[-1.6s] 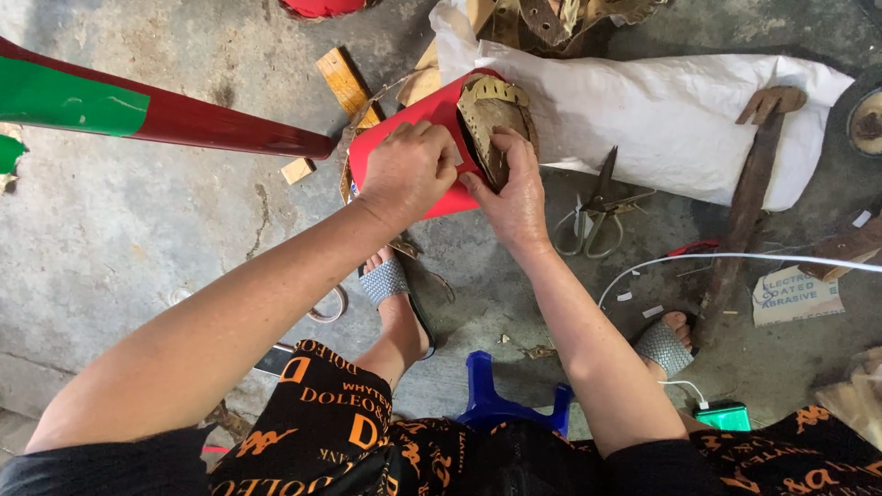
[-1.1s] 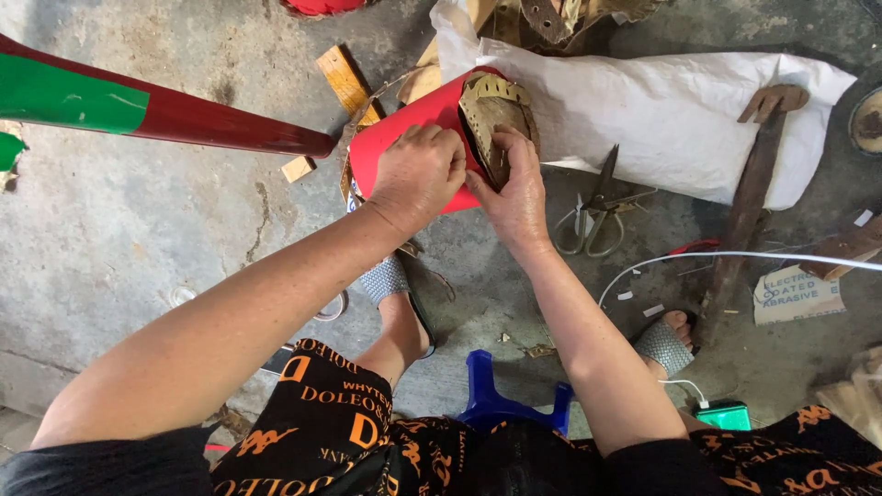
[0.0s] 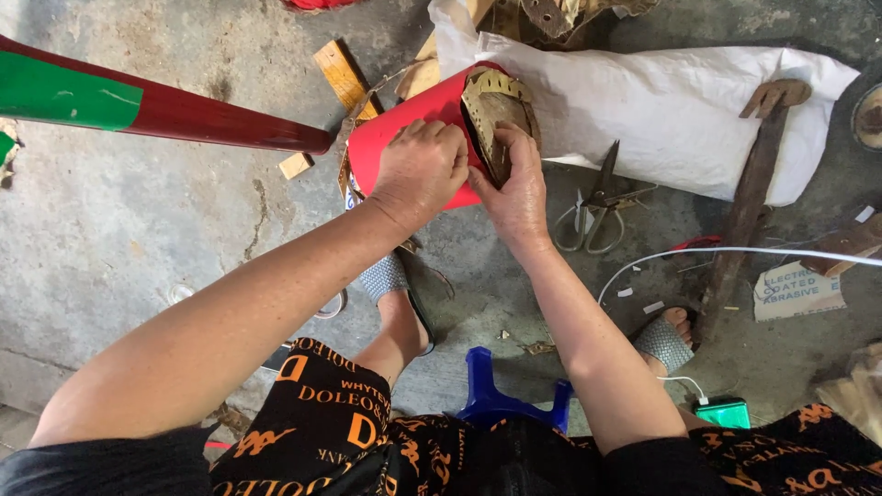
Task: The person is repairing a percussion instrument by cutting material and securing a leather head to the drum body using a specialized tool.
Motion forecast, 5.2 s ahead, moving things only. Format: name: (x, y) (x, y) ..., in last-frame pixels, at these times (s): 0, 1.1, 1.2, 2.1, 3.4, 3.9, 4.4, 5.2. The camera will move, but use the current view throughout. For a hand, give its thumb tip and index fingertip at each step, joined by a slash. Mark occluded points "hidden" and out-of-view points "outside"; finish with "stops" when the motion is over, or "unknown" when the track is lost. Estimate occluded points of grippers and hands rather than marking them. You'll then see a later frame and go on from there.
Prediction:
left hand: (460, 152)/(452, 155) (431, 186)/(457, 143) (429, 186)/(455, 142) (439, 173)/(470, 138) (465, 137)/(458, 130) (466, 118)/(460, 130) (465, 134)/(461, 133) (457, 131)/(460, 129)

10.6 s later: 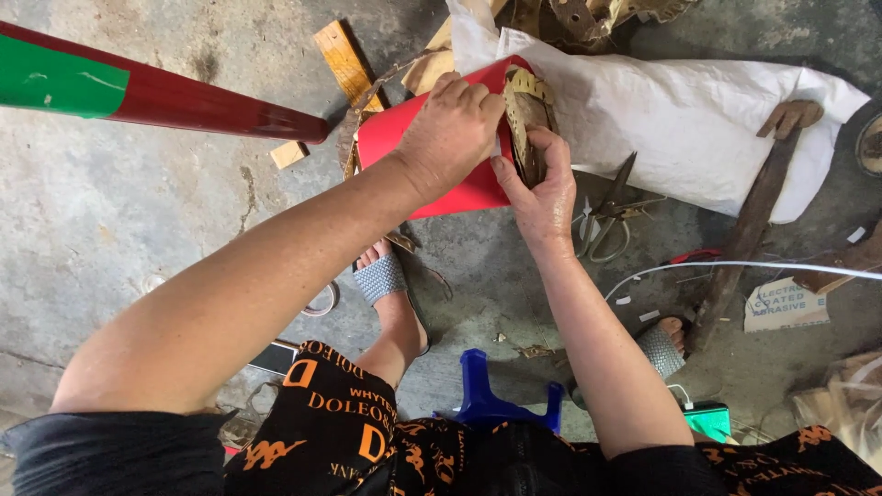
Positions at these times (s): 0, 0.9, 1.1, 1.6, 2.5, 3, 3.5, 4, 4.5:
red drum with leather head: (453, 139) (455, 139) (456, 138) (457, 138) (454, 138) (438, 142) stops
left hand: (478, 115)/(476, 116) (476, 130)/(483, 121) (468, 127)/(476, 120) (473, 160)/(488, 131) (468, 189)/(490, 136) (464, 190)/(474, 131) (466, 196)/(480, 139) (461, 203)/(478, 149) (459, 171)/(477, 126)

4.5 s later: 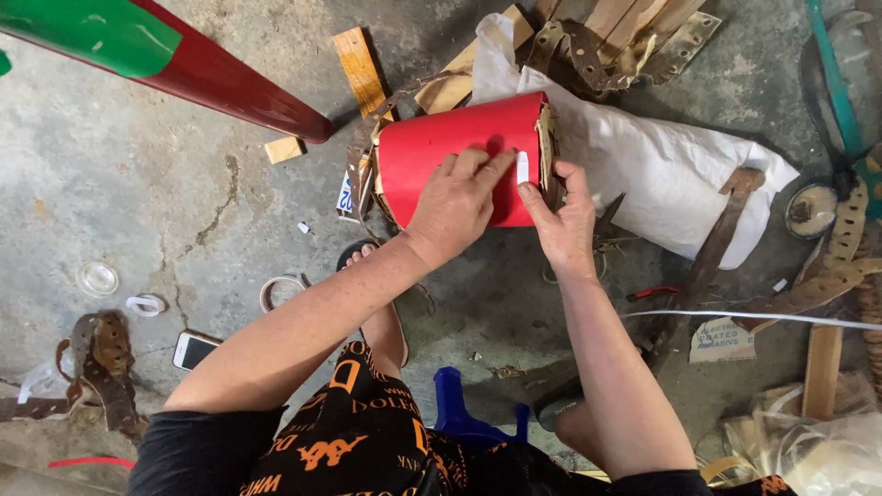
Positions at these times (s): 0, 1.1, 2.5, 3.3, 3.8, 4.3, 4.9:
left hand: (488, 193)/(515, 154) (490, 170)/(520, 150) (494, 180)/(511, 164) (513, 187)/(517, 172) (519, 184)/(508, 186) stops

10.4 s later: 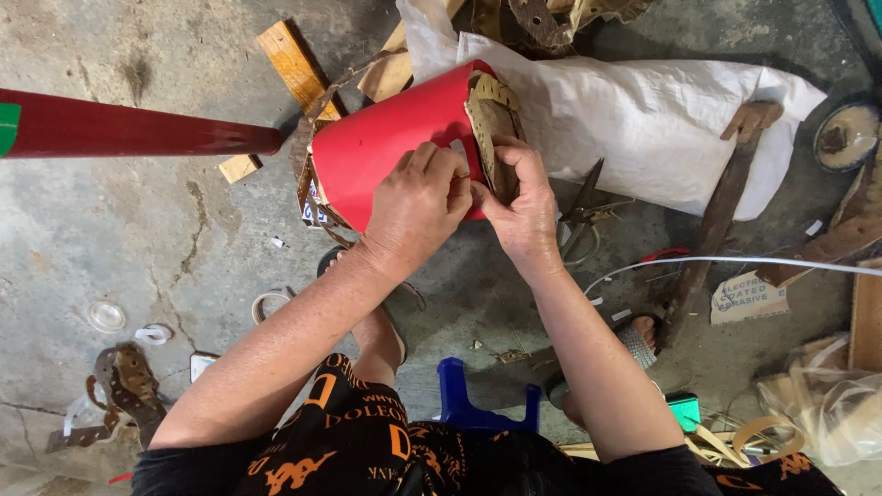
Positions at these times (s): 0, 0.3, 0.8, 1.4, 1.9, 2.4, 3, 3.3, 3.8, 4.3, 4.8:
left hand: (455, 176)/(454, 175) (457, 175)/(454, 175) (453, 176)/(452, 174) (456, 172)/(456, 173) (458, 174)/(455, 177) (466, 172)/(459, 173) (457, 174)/(456, 172) (461, 168)/(457, 174) (459, 170)/(457, 172) (448, 166)/(442, 162) (460, 172)/(456, 172)

